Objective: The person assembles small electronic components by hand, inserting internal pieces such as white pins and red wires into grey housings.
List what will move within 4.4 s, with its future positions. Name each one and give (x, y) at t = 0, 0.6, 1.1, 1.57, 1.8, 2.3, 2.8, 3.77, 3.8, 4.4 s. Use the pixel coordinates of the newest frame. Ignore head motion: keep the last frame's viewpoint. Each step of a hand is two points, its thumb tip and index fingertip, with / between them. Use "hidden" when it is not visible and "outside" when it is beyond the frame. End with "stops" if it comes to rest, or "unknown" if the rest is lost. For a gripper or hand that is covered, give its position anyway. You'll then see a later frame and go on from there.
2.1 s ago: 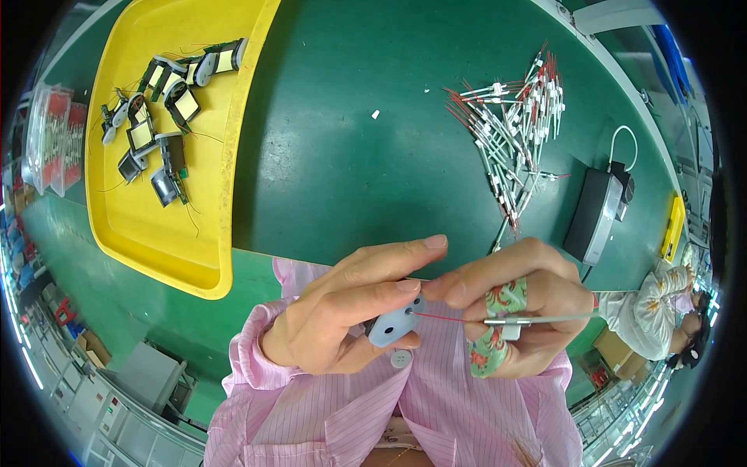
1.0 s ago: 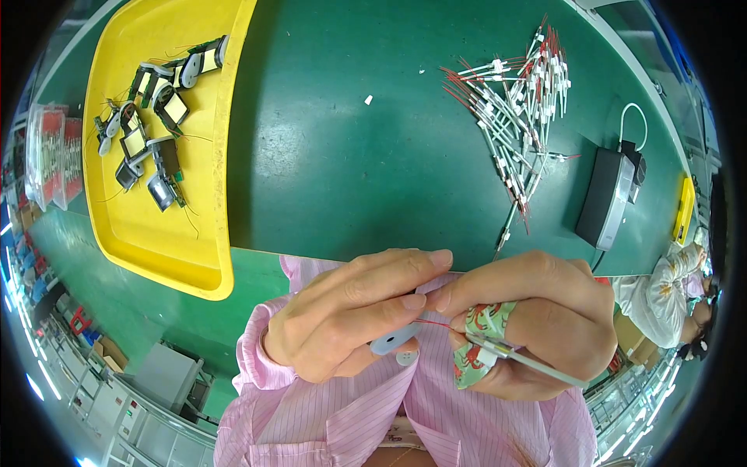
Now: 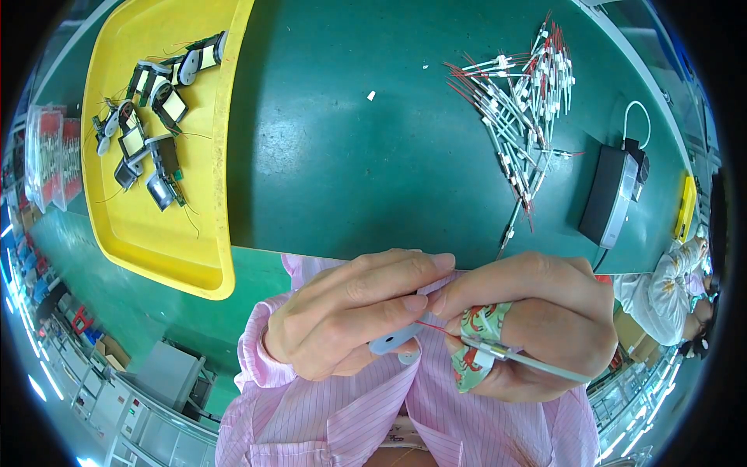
black module with grey end cap: (393, 337) (393, 335) (394, 337) (394, 337) (392, 320) (386, 293) (385, 284) outside outside hidden
black module with grey end cap: (161, 190) (161, 190) (161, 190) (161, 190) (161, 190) (161, 190) (161, 190) (161, 190) (161, 190) (122, 255)
white pin with red wires: (489, 348) (474, 367) (474, 366) (463, 373) (445, 325) (431, 280) (434, 282) outside outside hidden
left hand: (417, 341)/(415, 296) (417, 339)/(412, 296) (420, 333)/(412, 300) (420, 331)/(414, 287) (418, 323)/(408, 264) (398, 303)/(398, 260) (398, 307)/(388, 264) (166, 190)/(135, 186) (172, 188)/(141, 183) (141, 264)/(123, 224)
right hand: (446, 329)/(468, 326) (418, 338)/(469, 335) (430, 340)/(479, 330) (445, 363)/(476, 346) (433, 333)/(436, 296) (464, 295)/(457, 277) (466, 295)/(466, 278) outside outside (531, 109)/(539, 106)

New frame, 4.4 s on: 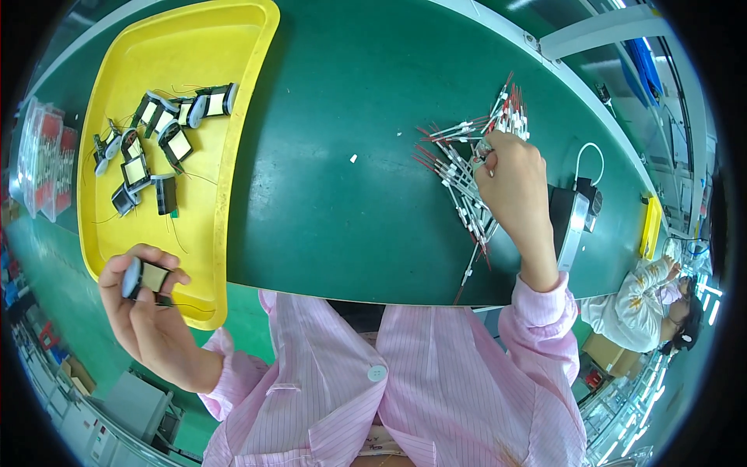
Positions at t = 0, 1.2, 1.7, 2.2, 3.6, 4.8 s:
black module with grey end cap: (147, 279) (348, 302) (369, 330) (366, 336) (362, 323) (361, 313)
white pin with red wires: hidden (461, 317) (480, 322) (464, 339) (403, 329) (390, 312)
left hand: (143, 291)/(128, 251) (396, 324)/(403, 317) (391, 332)/(383, 291) (395, 332)/(376, 301) (375, 328)/(370, 269) (372, 327)/(360, 292)
right hand: (486, 164)/(492, 161) (410, 342)/(415, 317) (415, 336)/(426, 317) (405, 344)/(425, 328) (413, 345)/(417, 317) (418, 332)/(412, 319)

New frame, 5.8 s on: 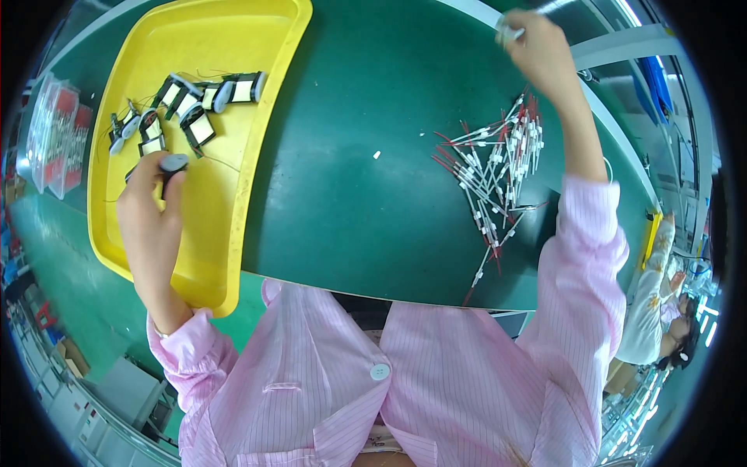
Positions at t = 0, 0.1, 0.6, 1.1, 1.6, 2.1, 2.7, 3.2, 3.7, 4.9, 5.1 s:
black module with grey end cap: (173, 173) (166, 180) (290, 276) (396, 262) (381, 291) (398, 324) (398, 330) (397, 330) (391, 329) (376, 322) (373, 324)
white pin with red wires: hidden hidden (505, 124) (466, 256) (471, 286) (507, 291) (500, 330) (486, 337) (474, 340) (462, 339) (456, 344)
left hand: (173, 178)/(166, 157) (165, 191)/(156, 163) (315, 284)/(308, 230) (424, 290)/(427, 270) (413, 303)/(417, 295) (419, 344)/(416, 272) (420, 345)/(417, 284) (410, 331)/(408, 283) (405, 331)/(402, 285) (406, 328)/(392, 279) (403, 333)/(383, 287)
right hand: (503, 36)/(505, 28) (501, 97)/(487, 90) (518, 142)/(508, 125) (474, 259)/(472, 239) (439, 307)/(445, 287) (453, 320)/(461, 300) (448, 332)/(460, 318) (430, 339)/(451, 321) (423, 333)/(445, 324) (409, 333)/(429, 321) (402, 334)/(433, 328)

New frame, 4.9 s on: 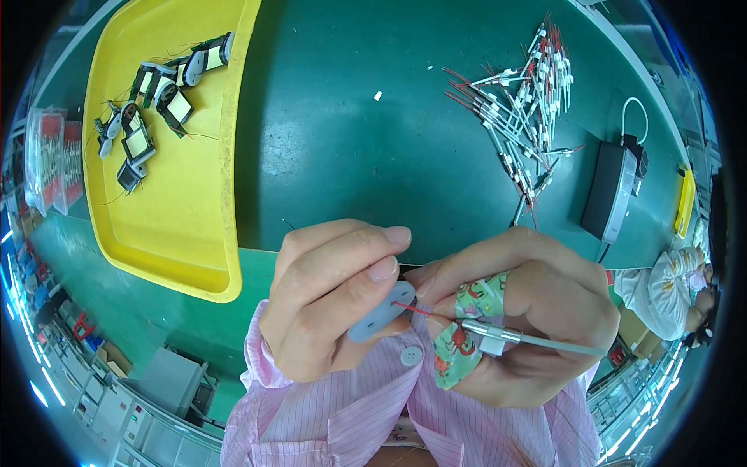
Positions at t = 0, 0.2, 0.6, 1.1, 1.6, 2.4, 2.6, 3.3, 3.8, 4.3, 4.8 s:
black module with grey end cap: (382, 311) (377, 315) (383, 304) (388, 294) (382, 275) (394, 262) (388, 265) outside hidden hidden hidden
black module with grey end cap: (176, 107) (176, 107) (176, 107) (176, 107) (176, 107) (176, 107) (176, 107) (176, 107) (166, 149) (284, 233) (355, 232)
white pin with red wires: (494, 333) (486, 339) (479, 336) (454, 331) (433, 269) (428, 264) (425, 266) outside hidden hidden hidden
white pin with red wires: hidden hidden hidden hidden hidden hidden hidden hidden hidden (468, 153) (468, 253)
left hand: (425, 313)/(396, 257) (421, 320)/(384, 268) (423, 297)/(389, 259) (420, 284)/(394, 247) (394, 277)/(385, 234) (398, 279)/(390, 239) (397, 293)/(391, 247) (201, 191)/(177, 159) (158, 144)/(144, 149) (291, 247)/(291, 237) (399, 273)/(403, 273)
right hand: (424, 325)/(451, 309) (415, 326)/(456, 317) (405, 317)/(458, 307) (406, 304)/(441, 284) (479, 284)/(471, 258) (444, 287)/(444, 270) (448, 296)/(449, 282) outside (523, 81)/(515, 77) (496, 163)/(493, 147) (477, 267)/(501, 264)

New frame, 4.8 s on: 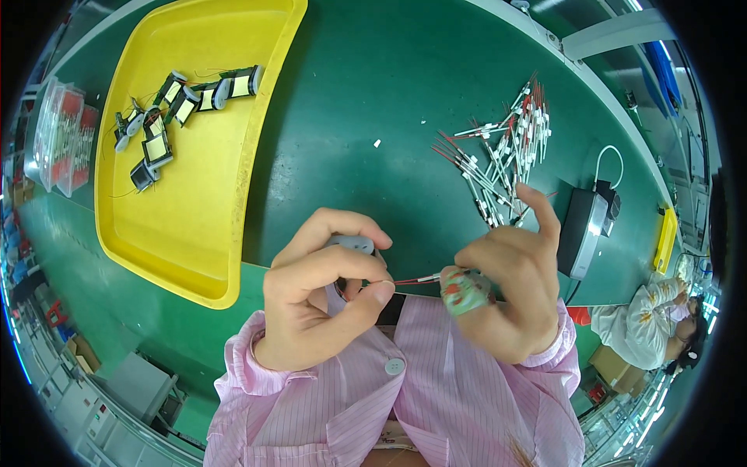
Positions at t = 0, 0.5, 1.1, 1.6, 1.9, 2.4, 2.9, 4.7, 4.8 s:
black module with grey end cap: (351, 252) (340, 267) (338, 263) (369, 285) (378, 297) (384, 300) (387, 295) (375, 289) (372, 284)
white pin with red wires: (441, 277) (461, 296) (469, 298) (501, 277) (489, 314) (469, 318) (456, 321) (413, 293) (406, 291)
left hand: (384, 289)/(387, 288) (387, 308)/(392, 300) (384, 304)/(388, 296) (387, 301)/(377, 245) (390, 300)/(377, 264) (396, 301)/(375, 275) (400, 297)/(374, 276) (383, 302)/(380, 262) (382, 298)/(380, 258)
right hand: (449, 290)/(468, 286) (441, 372)/(423, 271) (413, 311)/(417, 303) (434, 296)/(443, 281) (418, 312)/(443, 304) (411, 312)/(421, 304) (402, 310)/(425, 305) (440, 308)/(431, 293) (435, 313)/(426, 296)

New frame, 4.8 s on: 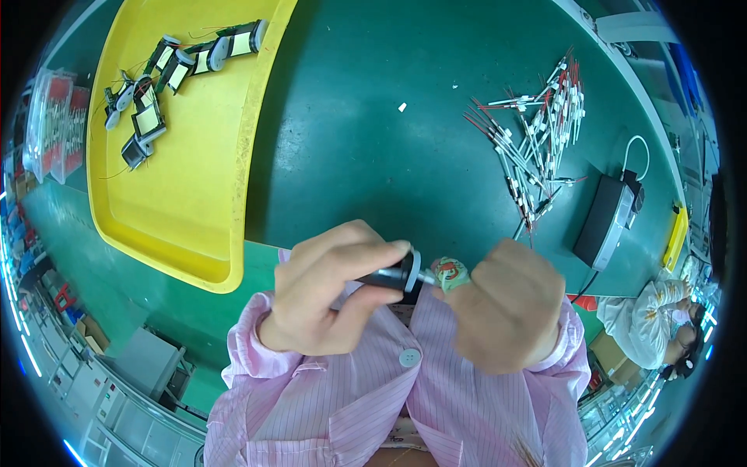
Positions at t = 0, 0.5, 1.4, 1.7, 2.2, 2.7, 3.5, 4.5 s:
black module with grey end cap: (394, 272) (403, 243) hidden hidden hidden hidden hidden hidden
black module with grey end cap: (209, 57) (209, 57) (164, 83) (223, 332) (336, 258) (436, 261) (414, 284) (409, 283)
white pin with red wires: (431, 279) (445, 241) hidden hidden hidden hidden hidden hidden
white pin with red wires: hidden hidden hidden hidden (550, 99) (526, 250) (579, 249) (545, 286)
white pin with red wires: hidden hidden hidden hidden (502, 101) (529, 79) stops
left hand: (404, 287)/(407, 244) (394, 279)/(387, 207) (188, 93)/(157, 56) (288, 360)/(200, 273) (374, 279)/(368, 230) (468, 290)/(481, 271) (440, 304)/(452, 244) (421, 271)/(406, 246)
right hand: (461, 305)/(455, 288) (483, 248)/(472, 235) (524, 109)/(518, 102) (525, 111)/(516, 102) (552, 99)/(551, 80) (588, 234)/(582, 217) (505, 295)/(529, 259) (492, 301)/(496, 282)

